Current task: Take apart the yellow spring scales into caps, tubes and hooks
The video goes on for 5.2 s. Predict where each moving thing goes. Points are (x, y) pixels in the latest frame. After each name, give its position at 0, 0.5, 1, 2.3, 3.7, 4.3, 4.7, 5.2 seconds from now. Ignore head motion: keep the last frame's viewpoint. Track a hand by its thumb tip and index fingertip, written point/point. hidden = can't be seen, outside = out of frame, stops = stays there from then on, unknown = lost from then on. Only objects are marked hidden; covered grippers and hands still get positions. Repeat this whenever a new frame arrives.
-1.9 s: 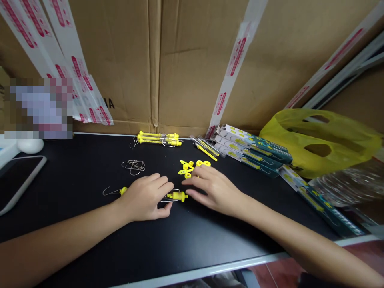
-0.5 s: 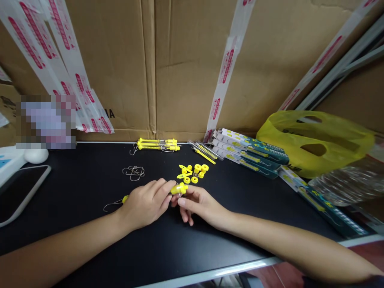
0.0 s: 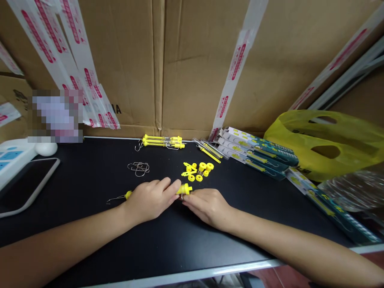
yellow spring scale: (156, 192) (158, 192) (162, 199) (155, 193) (153, 200) stops
metal wire handle loop: (182, 198) (187, 202) (189, 213) (187, 203) (189, 211) (187, 210) (188, 208) (188, 214)
yellow end cap: (184, 190) (185, 193) (188, 204) (182, 189) (185, 197) (185, 199) (186, 200) (185, 204)
left hand: (175, 194)/(177, 184) (176, 197)/(178, 187) (179, 204)/(182, 194) (178, 193)/(181, 178) (183, 201)/(193, 183) (182, 200)/(192, 186) (182, 199)/(195, 189) (180, 204)/(194, 195)
right hand: (186, 203)/(182, 203) (194, 194)/(188, 190) (193, 200)/(182, 199) (184, 188)/(178, 192) (183, 193)/(180, 203) (184, 191)/(181, 202) (185, 191)/(178, 197) (185, 195)/(178, 203)

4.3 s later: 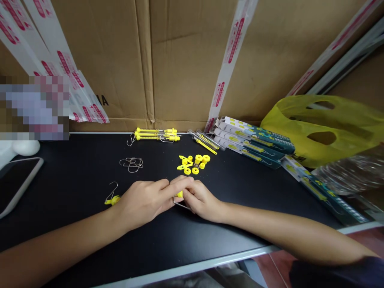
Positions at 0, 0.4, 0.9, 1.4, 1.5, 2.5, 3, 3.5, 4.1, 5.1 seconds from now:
yellow spring scale: (147, 198) (149, 197) (146, 198) (145, 200) (145, 201) (147, 205) (143, 204) (143, 203) (140, 199) (141, 195)
metal wire handle loop: (182, 205) (183, 204) (183, 209) (184, 212) (184, 213) (186, 212) (186, 214) (187, 214) (186, 201) (177, 183)
yellow end cap: (179, 194) (181, 195) (180, 199) (179, 204) (180, 207) (182, 207) (180, 210) (177, 206) (173, 200) (177, 195)
left hand: (176, 195)/(187, 180) (176, 194)/(190, 183) (174, 199)/(190, 189) (173, 204)/(192, 193) (173, 204)/(192, 196) (176, 204)/(182, 200) (174, 211)/(181, 204) (172, 214)/(183, 204) (171, 208)/(175, 197) (170, 198)/(170, 195)
right hand: (178, 186)/(175, 197) (179, 186)/(172, 193) (179, 191)/(172, 198) (179, 195)/(172, 202) (180, 197)/(172, 203) (180, 196)/(175, 200) (180, 199)/(175, 202) (179, 200)/(178, 204) (180, 192)/(177, 195) (178, 176)/(174, 174)

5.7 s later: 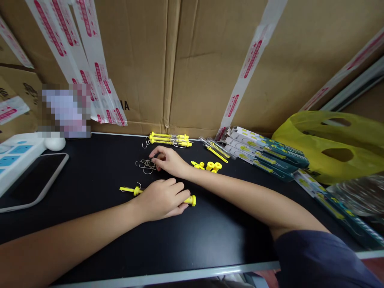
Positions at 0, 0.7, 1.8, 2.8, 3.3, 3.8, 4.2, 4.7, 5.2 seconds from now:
yellow spring scale: (158, 195) (159, 195) (161, 191) (155, 191) stops
yellow end cap: (191, 200) (191, 200) (197, 194) (204, 180) (199, 186) (197, 187) (195, 190) (197, 187) (202, 184)
clear plastic scale tube: hidden hidden (186, 193) (181, 191) (173, 189) (172, 190) (172, 190) (172, 190) (176, 187)
small metal spring: hidden hidden hidden hidden hidden hidden hidden (191, 193) (201, 224)
left hand: (184, 202)/(184, 196) (185, 201)/(183, 197) (184, 195)/(184, 191) (184, 195)/(185, 187) (198, 228)/(192, 218) (197, 227)/(191, 217) (197, 230)/(191, 219) (197, 229)/(190, 219) (195, 217)/(205, 215)
right hand: (153, 160)/(150, 158) (192, 195)/(190, 192) (200, 200)/(201, 193) (205, 183)/(204, 178) (201, 187)/(200, 182) (199, 189)/(197, 184) (196, 191)/(195, 186) (197, 189)/(198, 184) (205, 190)/(201, 183)

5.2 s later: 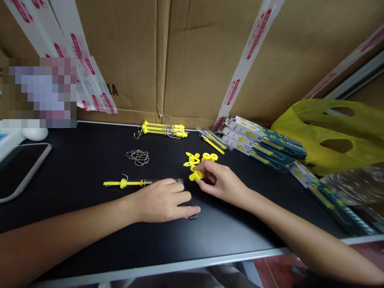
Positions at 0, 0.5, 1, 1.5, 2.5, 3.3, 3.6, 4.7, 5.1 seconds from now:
yellow spring scale: (143, 183) (143, 183) (143, 183) (143, 183) (143, 183) (143, 183) (143, 181) (161, 181) (162, 176)
yellow end cap: (196, 176) (197, 178) (225, 150) (220, 160) stops
clear plastic scale tube: (164, 182) (164, 182) (164, 182) (164, 182) (164, 182) (164, 182) (169, 180) (185, 178) (189, 172)
small metal spring: (193, 217) (188, 210) (184, 204) (190, 191) (200, 169) (199, 164) hidden hidden hidden
left hand: (187, 209)/(197, 207) (194, 227)/(197, 229) (183, 205)/(188, 199) (177, 201)/(180, 200) (185, 195)/(189, 189) (184, 201)/(182, 200) (172, 187)/(168, 183) (171, 183)/(174, 175) (168, 179)/(172, 173)
right hand: (198, 182)/(195, 174) (200, 184)/(193, 178) (224, 157)/(222, 149) (220, 164)/(218, 155) (199, 175)/(198, 172) (203, 167)/(199, 163) (195, 177)/(192, 174) (195, 182)/(194, 178) (200, 175)/(200, 172)

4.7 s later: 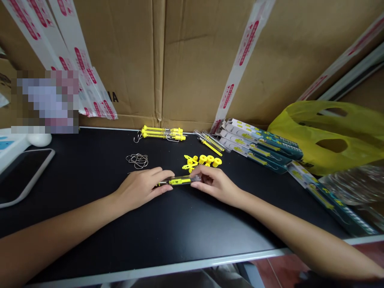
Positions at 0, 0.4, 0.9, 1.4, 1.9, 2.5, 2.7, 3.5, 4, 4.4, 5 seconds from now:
clear plastic scale tube: (182, 180) (186, 174) (188, 172) (191, 171) (200, 164) (219, 140) (215, 145) (214, 152) (208, 143) (206, 143) (201, 143)
left hand: (170, 186)/(172, 177) (167, 182)/(171, 176) (163, 181)/(167, 177) (167, 182)/(170, 173) (166, 184)/(168, 173) (166, 183)/(165, 182) (167, 183)/(165, 183) (163, 189)/(166, 183) (158, 187)/(159, 186) (164, 185)/(165, 185) (167, 187)/(168, 182)
right hand: (192, 184)/(192, 180) (197, 177)/(198, 174) (199, 172)/(201, 172) (201, 171)/(204, 169) (211, 164)/(210, 158) (222, 149)/(223, 142) (221, 156)/(217, 148) (226, 163)/(230, 160) (216, 155)/(217, 154) (217, 154)/(220, 150) (220, 145)/(219, 145)

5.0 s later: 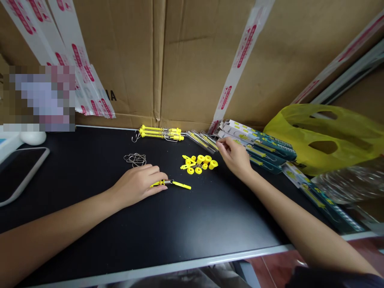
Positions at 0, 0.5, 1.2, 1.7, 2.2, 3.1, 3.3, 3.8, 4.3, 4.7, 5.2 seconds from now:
yellow spring scale: (158, 183) (160, 186) (161, 192) (161, 193) (160, 194) (158, 198) (158, 198) (157, 194) stops
left hand: (166, 186)/(166, 182) (170, 188)/(171, 185) (173, 195)/(176, 194) (172, 197)/(171, 197) (173, 196)/(169, 199) (177, 203)/(174, 203) (177, 204)/(173, 203) (174, 198)/(168, 201) (173, 197)/(168, 201) stops
right hand: (218, 145)/(217, 146) (184, 196)/(181, 187) (184, 194)/(181, 197) (186, 195)/(179, 191) (182, 196)/(179, 193) (181, 203)/(182, 213) (181, 203)/(183, 214) (180, 202)/(185, 201) (182, 201)/(187, 203) (181, 201)/(189, 205) (181, 199)/(190, 206)

